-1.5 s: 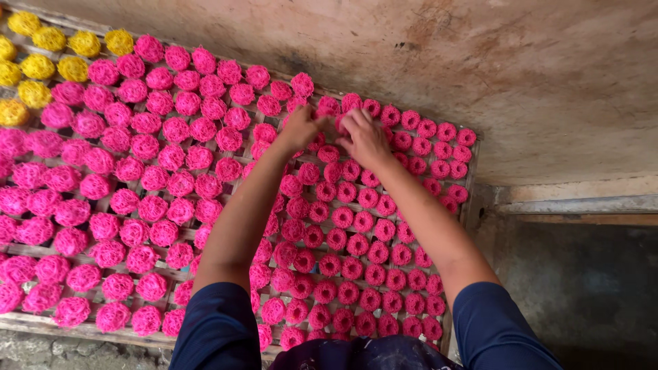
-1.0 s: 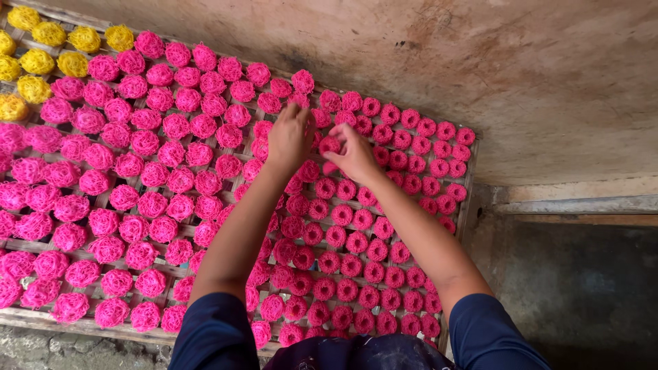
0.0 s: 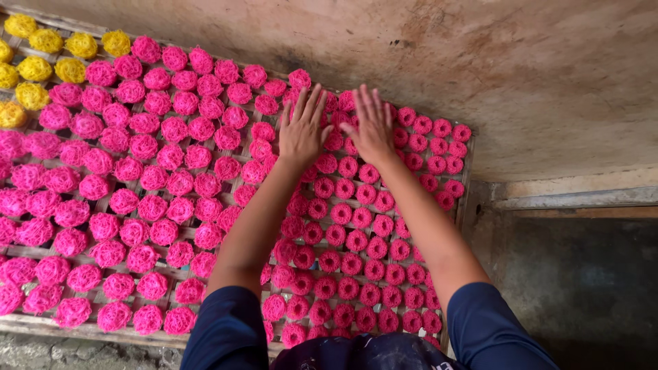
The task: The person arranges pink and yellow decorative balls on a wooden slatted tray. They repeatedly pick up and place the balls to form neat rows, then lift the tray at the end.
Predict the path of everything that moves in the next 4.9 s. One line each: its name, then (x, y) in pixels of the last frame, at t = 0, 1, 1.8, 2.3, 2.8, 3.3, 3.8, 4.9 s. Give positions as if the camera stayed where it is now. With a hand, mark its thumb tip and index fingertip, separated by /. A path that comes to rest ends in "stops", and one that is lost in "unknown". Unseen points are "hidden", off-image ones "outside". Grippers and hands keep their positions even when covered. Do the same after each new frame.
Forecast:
pink noodle ball: hidden hidden (342, 350) (342, 350) (342, 350) (342, 350) (342, 329) (352, 319)
pink noodle ball: hidden hidden (320, 347) (320, 347) (320, 347) (319, 345) (323, 347) (342, 335)
pink noodle ball: hidden hidden (300, 353) (290, 331) (292, 320) (295, 304) stops
left hand: (331, 126)/(321, 91) (314, 110)/(296, 77) (308, 346)/(293, 334) (298, 355)/(287, 345) (292, 357)/(281, 345) (324, 362)/(320, 350) (326, 358)/(319, 343) (370, 362)/(354, 366)
right hand: (340, 124)/(355, 91) (380, 183)/(398, 152) (364, 247)/(371, 217) (301, 325)/(297, 306) (321, 321)/(317, 309) (327, 333)/(327, 323) (354, 332)/(347, 320) (386, 336)/(376, 334)

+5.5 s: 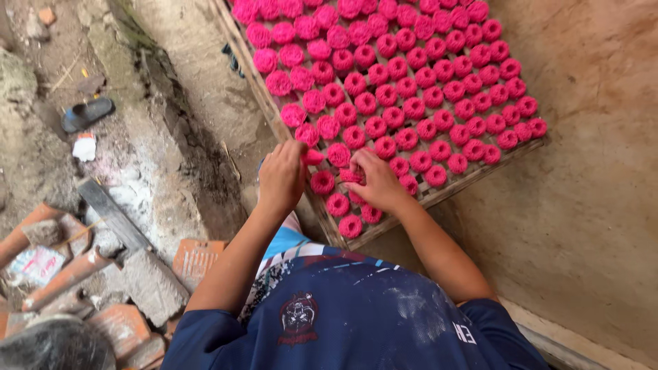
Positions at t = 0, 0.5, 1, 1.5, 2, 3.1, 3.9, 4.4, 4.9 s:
left hand: (305, 165)/(304, 153) (324, 191)/(314, 171) (323, 185)/(325, 178) (333, 219)/(335, 202) (330, 204)/(334, 194) (380, 187)/(382, 169) (359, 167)/(364, 156) (370, 162)/(367, 146) (358, 135)/(358, 121)
right hand: (345, 186)/(353, 169) (362, 198)/(366, 181) (369, 209)/(372, 197) (372, 218)/(375, 201) (347, 233)/(348, 222) (409, 190)/(421, 184) (389, 153)/(398, 142) (386, 157)/(397, 148) (374, 125)/(382, 114)

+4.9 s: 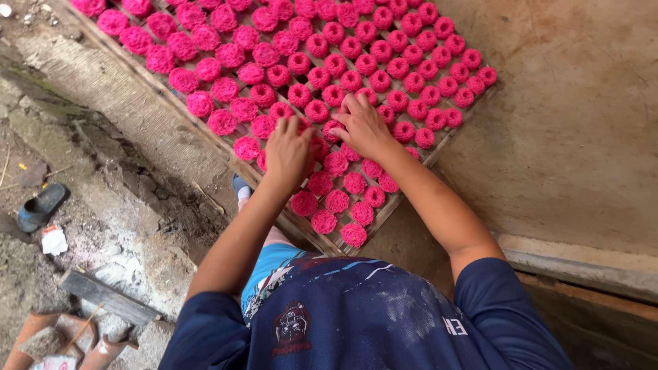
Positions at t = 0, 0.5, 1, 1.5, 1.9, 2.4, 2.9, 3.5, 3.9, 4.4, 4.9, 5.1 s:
left hand: (320, 148)/(316, 134) (317, 154)/(313, 140) (317, 156)/(319, 147) (280, 123)/(277, 116) (285, 124)/(278, 113) (285, 107)/(278, 98) (261, 77)/(250, 60) (257, 82)/(252, 78) (265, 85)/(262, 79) (284, 73)/(278, 60) (276, 80)/(278, 67) (298, 123)/(299, 109)
right hand: (333, 132)/(337, 119) (333, 143)/(338, 129) (319, 114)/(324, 99) (319, 117)/(322, 100) (301, 102)/(302, 83) (304, 108)/(305, 89) (283, 79)/(275, 63) (292, 97)/(288, 85) (296, 76)/(293, 56) (307, 56)/(308, 50) (320, 80)/(325, 67) (326, 80)/(324, 65)

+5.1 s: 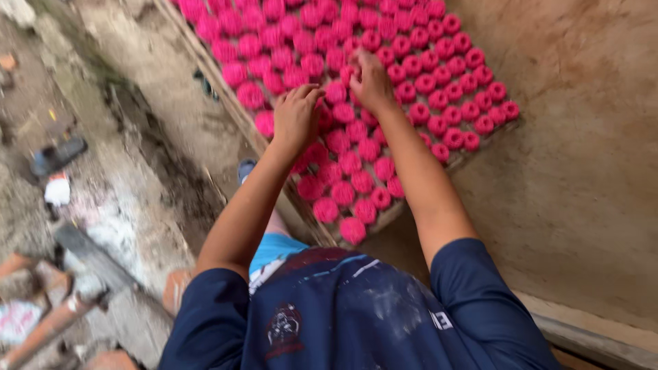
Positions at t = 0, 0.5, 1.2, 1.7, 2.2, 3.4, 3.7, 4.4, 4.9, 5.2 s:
left hand: (319, 106)/(323, 93) (321, 128)/(318, 118) (315, 114)/(307, 103) (346, 118)/(328, 93) (360, 121)/(332, 93) (402, 141)/(383, 134) (393, 148)/(390, 132) (412, 188)/(407, 175) (429, 187)/(415, 183) (413, 177)/(398, 173)
right hand: (354, 78)/(354, 64) (343, 88)/(354, 62) (357, 95)/(362, 86) (350, 98)/(355, 86) (363, 103)/(365, 87) (416, 145)/(413, 135) (417, 161)/(411, 139) (437, 165)/(421, 149) (435, 188)/(419, 174) (435, 173)/(424, 161)

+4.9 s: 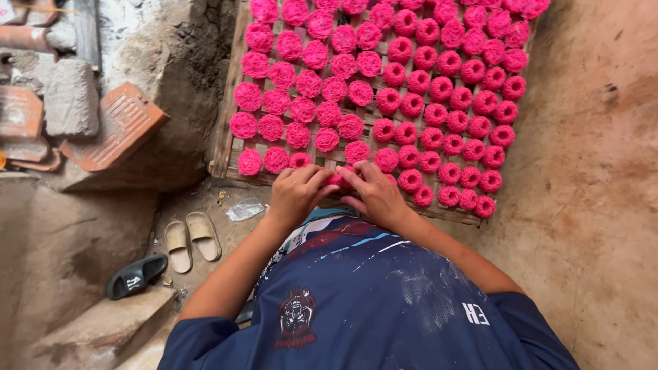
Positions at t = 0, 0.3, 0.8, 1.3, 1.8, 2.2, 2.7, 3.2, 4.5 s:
left hand: (336, 188)/(329, 175) (332, 169)/(325, 154) (307, 178)/(301, 149) (302, 170)/(299, 159) (325, 170)/(317, 129) (402, 45)/(410, 24) (401, 27)/(398, 26) (405, 24)/(393, 17) (403, 54)/(395, 41)
right hand: (346, 198)/(342, 173) (356, 185)/(356, 166) (360, 178)/(357, 164) (330, 182)/(330, 164) (332, 187)/(330, 176) (431, 33)/(434, 15) (421, 43)/(433, 20) (422, 70)/(438, 58) (471, 72)/(486, 67)

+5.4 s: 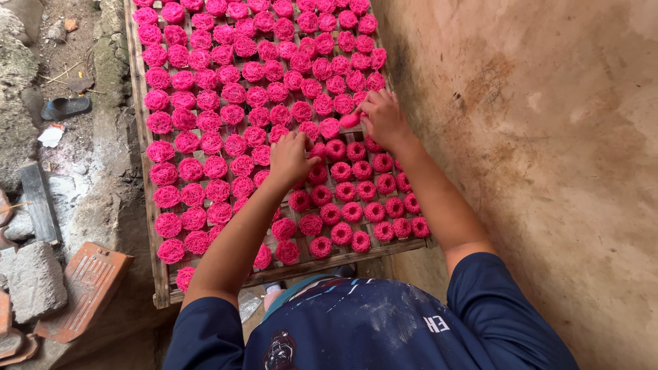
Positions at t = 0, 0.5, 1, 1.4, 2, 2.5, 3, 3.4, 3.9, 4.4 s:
left hand: (317, 159)/(306, 147) (308, 158)/(313, 144) (329, 153)/(328, 150) (341, 161)/(328, 148) (297, 155)/(293, 147) (291, 164)/(284, 148) (283, 176)/(285, 162) (289, 184)/(288, 171) (329, 180)/(330, 150) (368, 181)/(367, 144)
right hand: (361, 119)/(360, 116) (392, 121)/(399, 108) (377, 138)/(382, 129) (370, 146)/(379, 129) (355, 159)/(359, 144) (315, 172)/(320, 158) (334, 174)/(340, 164) (339, 183)/(345, 167) (372, 167)/(370, 164) (374, 166)/(384, 155)

